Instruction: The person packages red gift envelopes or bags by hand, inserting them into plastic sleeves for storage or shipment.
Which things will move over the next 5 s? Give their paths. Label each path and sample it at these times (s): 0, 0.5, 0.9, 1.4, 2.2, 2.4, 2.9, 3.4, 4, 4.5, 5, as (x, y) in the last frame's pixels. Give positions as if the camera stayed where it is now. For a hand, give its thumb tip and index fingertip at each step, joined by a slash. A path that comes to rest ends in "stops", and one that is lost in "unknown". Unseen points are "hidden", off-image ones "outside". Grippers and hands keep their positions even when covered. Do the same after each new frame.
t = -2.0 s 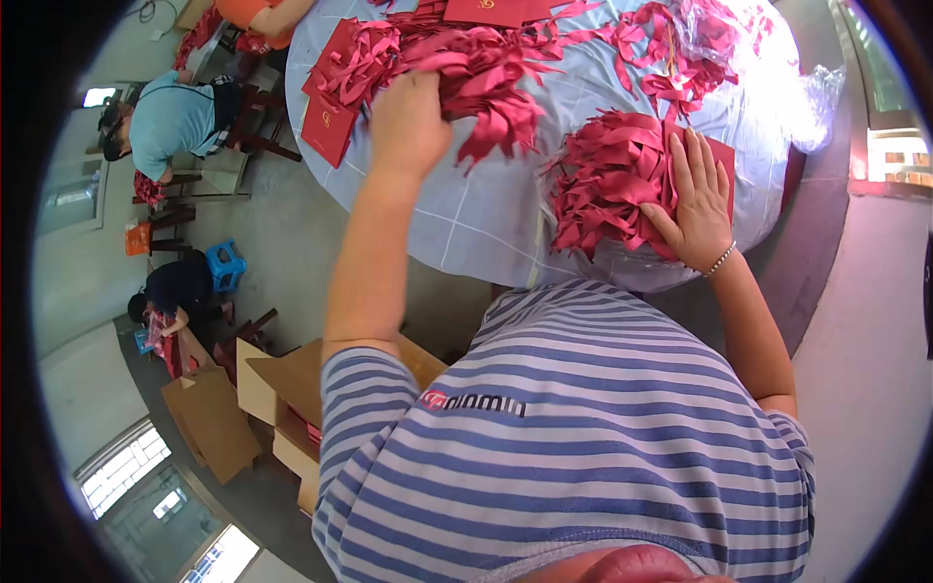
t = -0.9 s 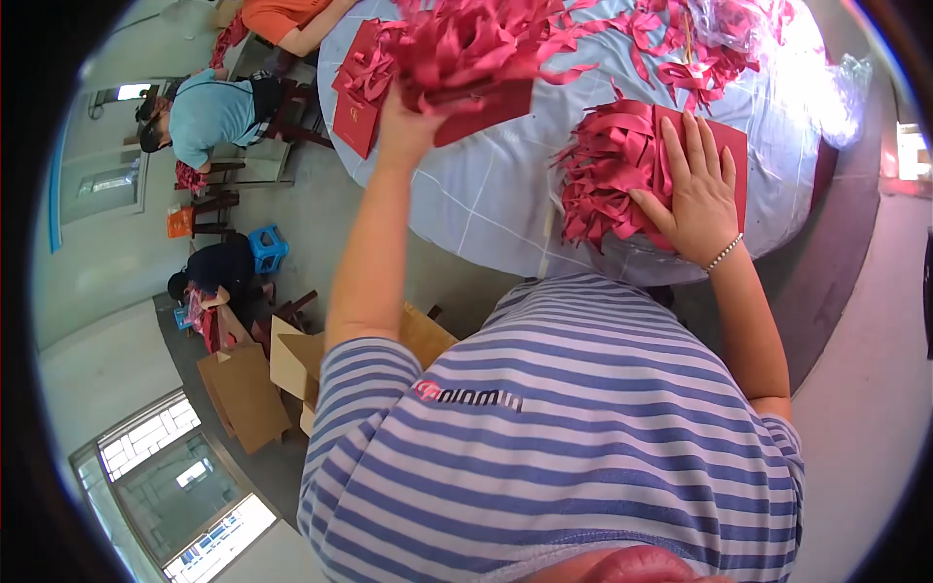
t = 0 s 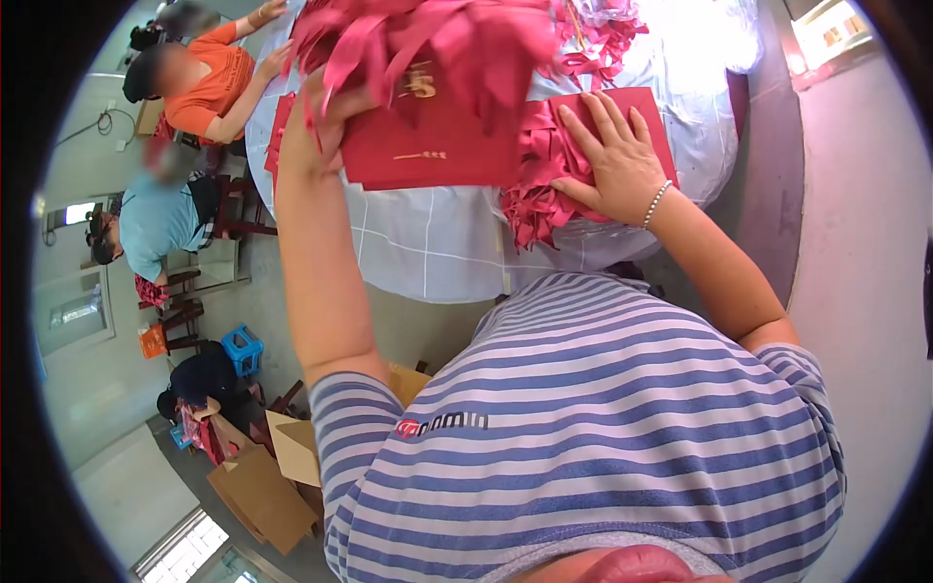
bundle of red gift bags with ribbon handles: (434, 95) (615, 137) (613, 135) (600, 129) (595, 134) (597, 125) stops
bundle of red gift bags with ribbon handles: (278, 138) (278, 138) (278, 138) (278, 138) (278, 138) (278, 138) (268, 173) (273, 173) (255, 160) (256, 136) (277, 138)
left hand: (367, 87)/(377, 57) (611, 91)/(623, 90) (625, 90)/(625, 88) (602, 85)/(608, 79) (593, 96)/(604, 94) (557, 82)/(570, 72) (303, 171)/(293, 165) (297, 189)/(270, 177) (285, 164)/(271, 147) (277, 138)/(269, 125) (292, 142)/(283, 137)
right hand: (563, 180)/(570, 107) (559, 185)/(552, 136) (574, 179)/(568, 144) (571, 213)/(584, 179) (554, 128)/(579, 55) (554, 138)/(563, 72) (564, 136)/(559, 76) (565, 136)/(565, 75) unknown

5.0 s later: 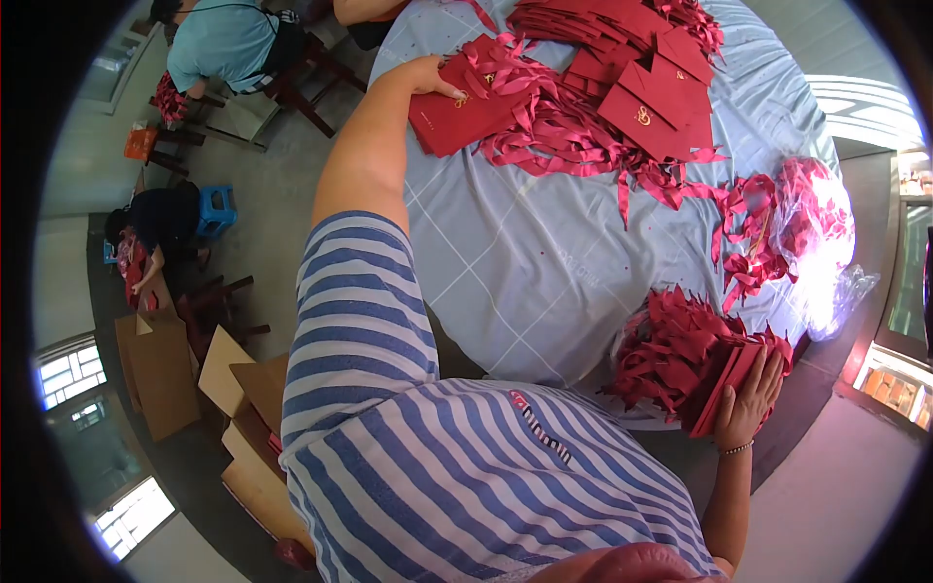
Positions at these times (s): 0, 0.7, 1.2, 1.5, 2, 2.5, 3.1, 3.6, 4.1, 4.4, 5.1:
bundle of red gift bags with ribbon handles: (469, 98) (485, 127) (492, 175) (455, 123) (457, 96) (458, 115) (620, 309) (617, 358) (646, 372) (626, 383) (607, 363)
left hand: (461, 101)/(446, 78) (499, 132)/(485, 93) (480, 161)/(480, 121) (440, 125)/(449, 98) (445, 109)/(448, 93) (462, 129)/(450, 61) (542, 253)/(524, 197) (557, 308)/(551, 262) (599, 328)/(594, 309) (603, 339)/(593, 313) (584, 282)/(584, 265)

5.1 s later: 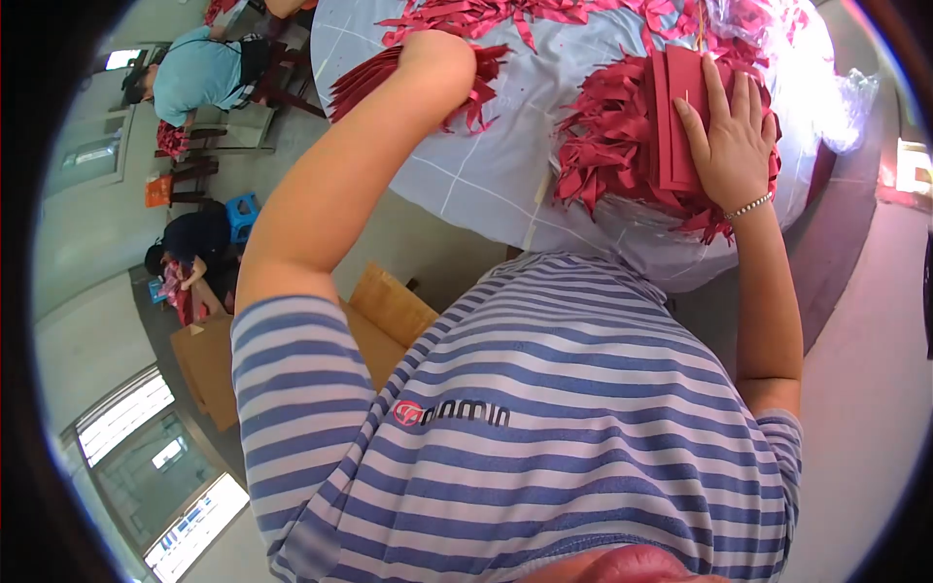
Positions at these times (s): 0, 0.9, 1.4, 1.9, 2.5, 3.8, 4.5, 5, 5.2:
bundle of red gift bags with ribbon handles: (408, 80) (426, 83) (416, 101) (439, 68) (499, 110) (525, 94) (490, 78) (537, 93) (547, 97)
left hand: (447, 73)/(447, 64) (458, 95)/(455, 88) (456, 114)/(454, 103) (426, 66)/(433, 31) (501, 122)/(483, 61) (541, 133)/(525, 107) (495, 114)/(485, 97) (531, 132)/(522, 107) (536, 133)/(525, 106)

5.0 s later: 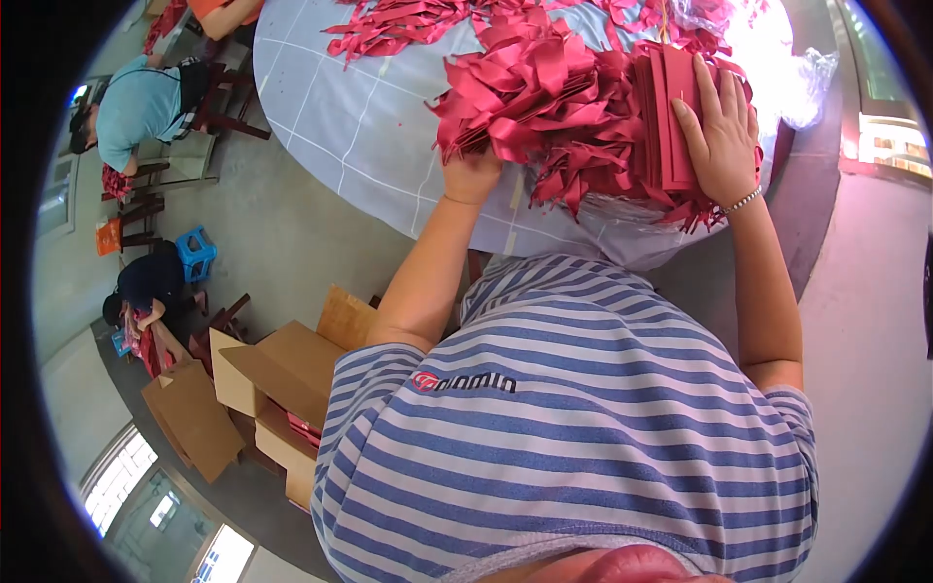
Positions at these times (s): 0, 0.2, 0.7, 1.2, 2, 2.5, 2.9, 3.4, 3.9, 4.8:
bundle of red gift bags with ribbon handles: (513, 95) (524, 99) (513, 101) (514, 99) (523, 101) (519, 80) (460, 123) (464, 123) (473, 119) (460, 130)
left hand: (508, 136)/(498, 110) (514, 137)/(501, 109) (521, 157)/(481, 109) (524, 153)/(482, 110) (529, 201)/(496, 109) (496, 108)/(491, 85) (442, 117)/(436, 101) (500, 141)/(406, 97) (480, 134)/(434, 84) (470, 174)/(434, 117)

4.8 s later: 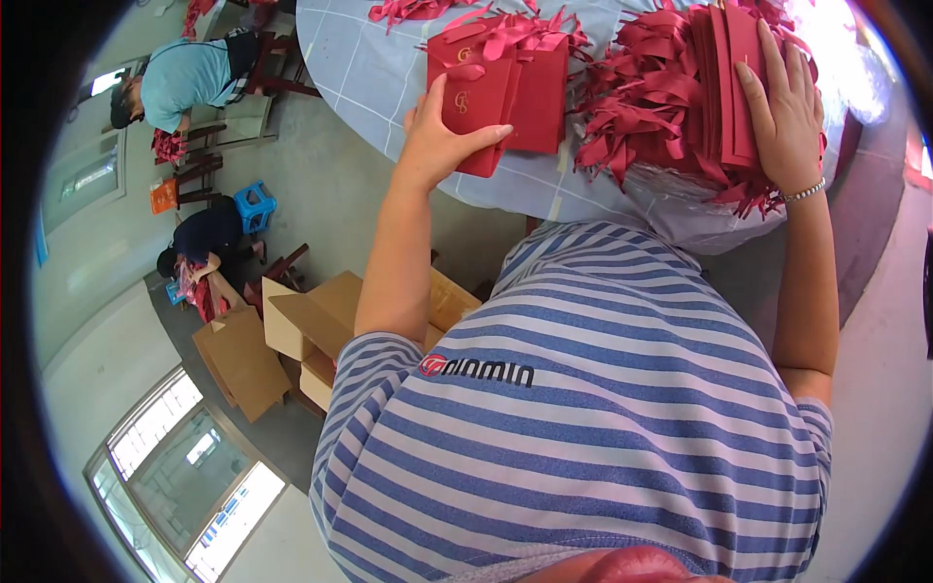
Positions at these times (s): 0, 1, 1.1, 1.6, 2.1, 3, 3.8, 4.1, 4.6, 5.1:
bundle of red gift bags with ribbon handles: (496, 90) (472, 84) (491, 78) (507, 79) (514, 81) (520, 82) (564, 75) (564, 80) (524, 68) (525, 64)
left hand: (505, 135)/(469, 77) (470, 85)/(401, 28) (502, 70)/(404, 30) (526, 87)/(430, 34) (559, 130)/(472, 53) (517, 80)/(494, 68) (594, 100)/(543, 54) (572, 88)/(527, 51) (515, 93)/(501, 59) (533, 94)/(492, 44)

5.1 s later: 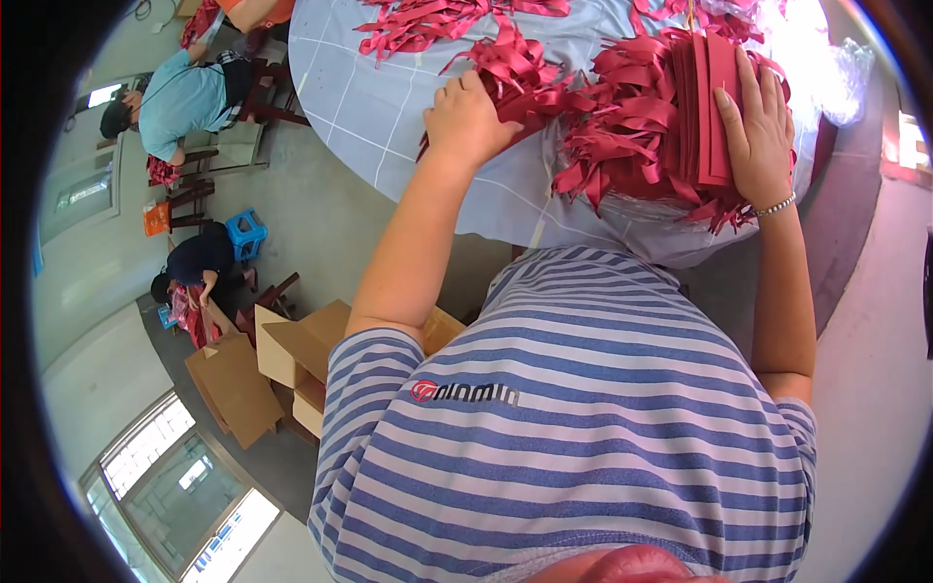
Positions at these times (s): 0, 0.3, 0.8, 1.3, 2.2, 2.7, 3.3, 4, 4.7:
bundle of red gift bags with ribbon handles: (503, 99) (488, 95) (490, 92) (495, 94) (414, 87) (423, 108) (475, 32) outside (821, 92)
left hand: (511, 128)/(472, 81) (489, 114)/(460, 83) (507, 139)/(486, 113) (455, 122)/(460, 97) (420, 82)/(425, 70) (471, 138)/(472, 120) (445, 70)/(426, 36) outside (835, 44)/(830, 42)

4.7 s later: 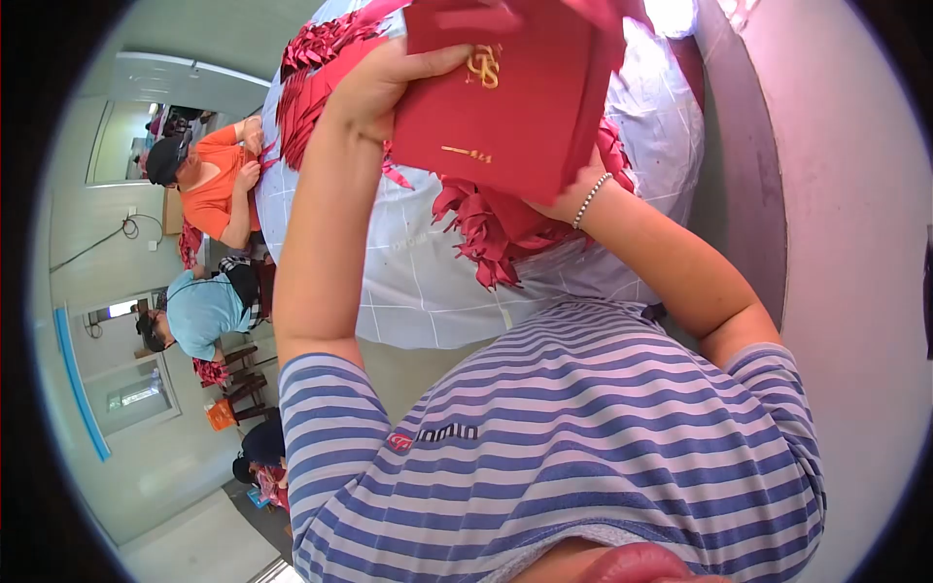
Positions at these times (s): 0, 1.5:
bundle of red gift bags with ribbon handles: (503, 90) (510, 136)
left hand: (457, 54)/(484, 38) (422, 110)/(456, 87)
right hand: (507, 171)/(502, 131) (565, 86)/(557, 71)

